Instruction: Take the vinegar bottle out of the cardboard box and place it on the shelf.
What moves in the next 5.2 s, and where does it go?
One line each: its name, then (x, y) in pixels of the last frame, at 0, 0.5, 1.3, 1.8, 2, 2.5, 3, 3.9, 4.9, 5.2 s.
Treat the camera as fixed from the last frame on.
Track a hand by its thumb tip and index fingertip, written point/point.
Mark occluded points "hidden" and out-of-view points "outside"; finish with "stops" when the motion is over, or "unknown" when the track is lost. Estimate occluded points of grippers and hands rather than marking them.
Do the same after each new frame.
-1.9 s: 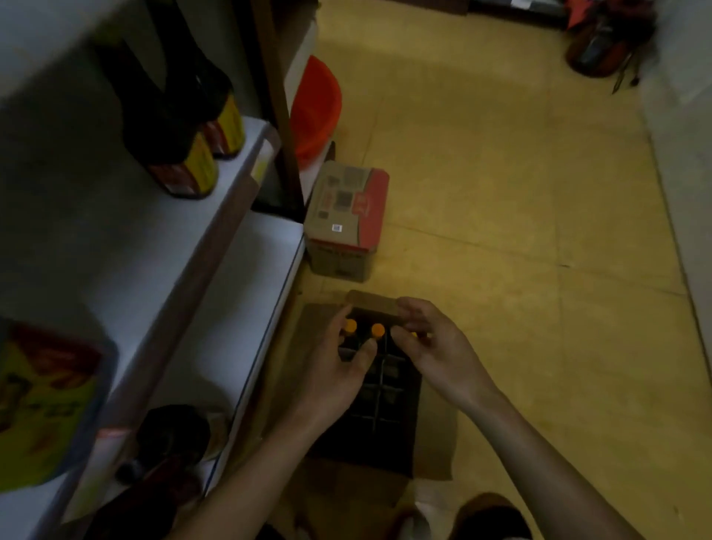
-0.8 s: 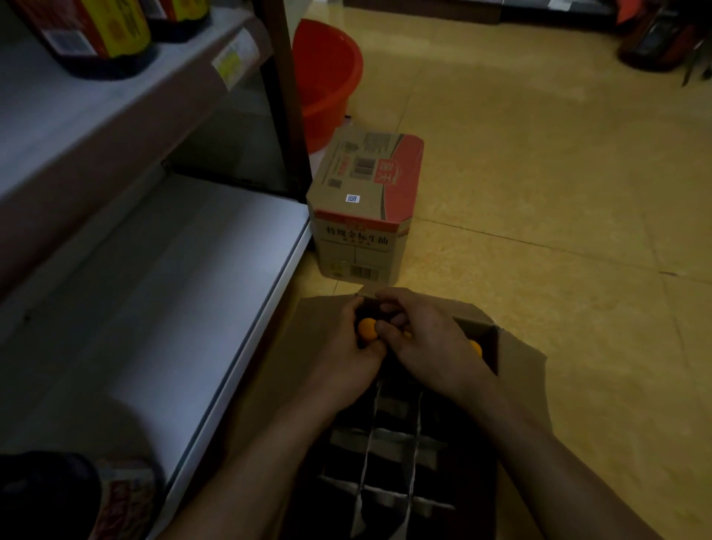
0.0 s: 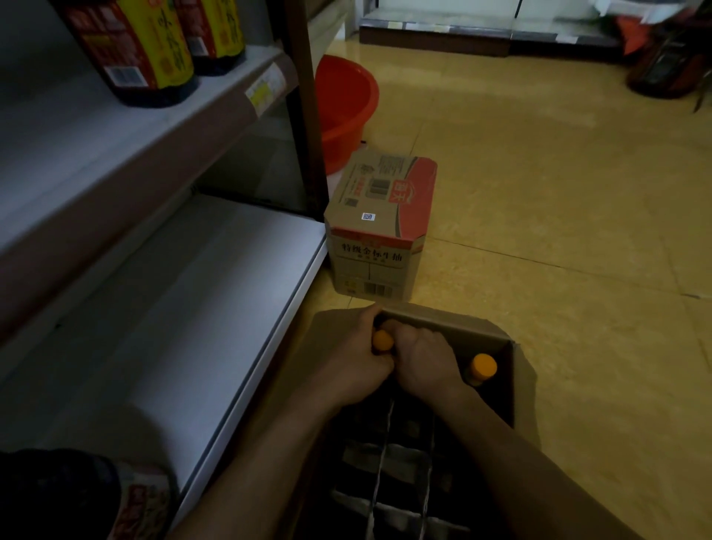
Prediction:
clear white vinegar bottle with orange cap: (382, 352) (401, 344) (396, 313) (407, 296) (436, 274) (430, 274) (441, 279) (455, 312) hidden hidden
left hand: (389, 354)/(396, 304) (398, 354)/(403, 302) (413, 315)/(389, 266) (393, 284)/(381, 248) (430, 341)/(417, 278) (452, 355)/(417, 305) (455, 364)/(437, 316) (476, 396)/(452, 345) unknown
right hand: (385, 346)/(377, 331) (393, 305)/(398, 286) (417, 300)/(391, 292) (409, 282)/(384, 271) (471, 244)/(399, 237) (427, 261)/(421, 238) (449, 254)/(430, 245) (459, 323)/(443, 320) unknown

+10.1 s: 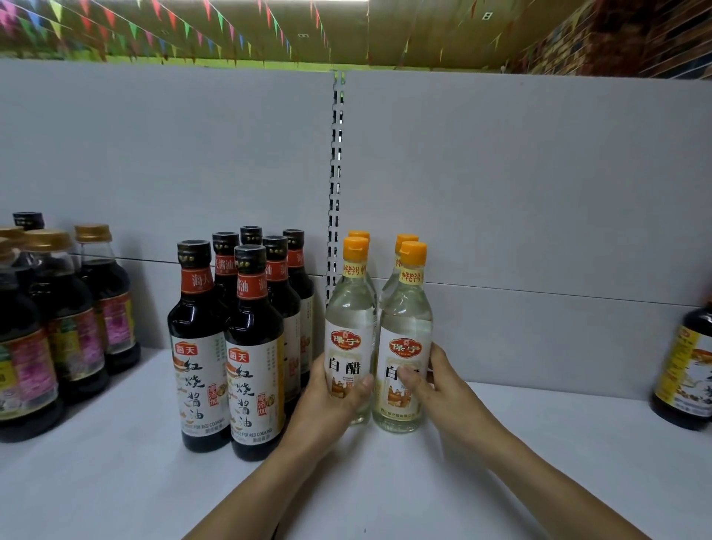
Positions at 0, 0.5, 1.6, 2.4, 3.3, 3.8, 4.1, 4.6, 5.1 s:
left hand: (372, 378)/(347, 348) (374, 380)/(341, 344) (504, 466)/(489, 378) unknown
right hand: (400, 364)/(405, 334) (396, 362)/(399, 342) (516, 445)/(522, 400) unknown

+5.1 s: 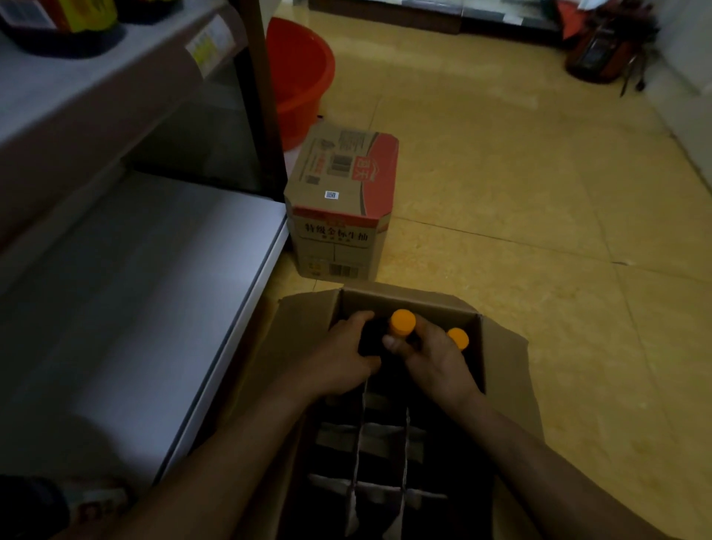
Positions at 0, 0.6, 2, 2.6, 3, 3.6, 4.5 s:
clear white vinegar bottle with orange cap: (395, 350) (416, 307) (431, 284) (420, 264) (426, 262) (456, 383) hidden
left hand: (379, 356)/(374, 304) (413, 357)/(398, 295) (452, 347)/(449, 315) (426, 351)/(413, 294) (446, 352)/(426, 293) (488, 533)/(451, 445) unknown
right hand: (387, 336)/(388, 325) (433, 261)/(424, 252) (449, 254)/(419, 232) (438, 256)/(418, 235) (442, 257)/(417, 252) (495, 390)/(434, 373) unknown

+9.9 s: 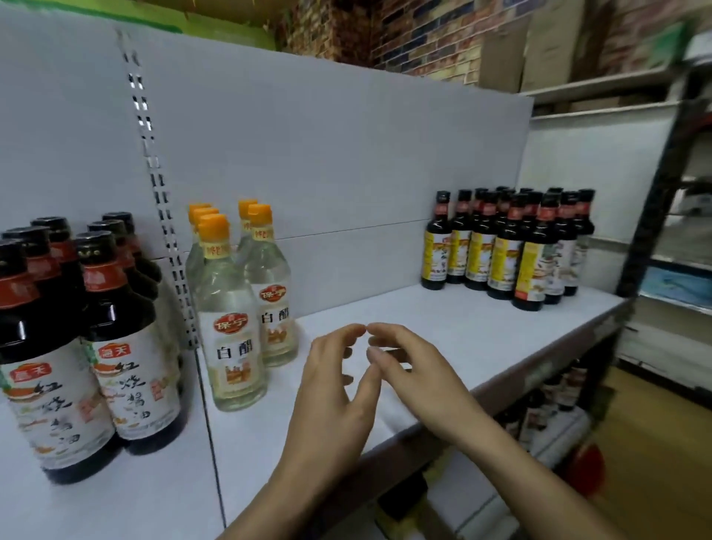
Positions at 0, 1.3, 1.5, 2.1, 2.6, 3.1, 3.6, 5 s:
left hand: (375, 357)/(369, 324) outside outside outside outside outside outside outside
right hand: (370, 345)/(365, 323) outside outside outside outside outside outside outside

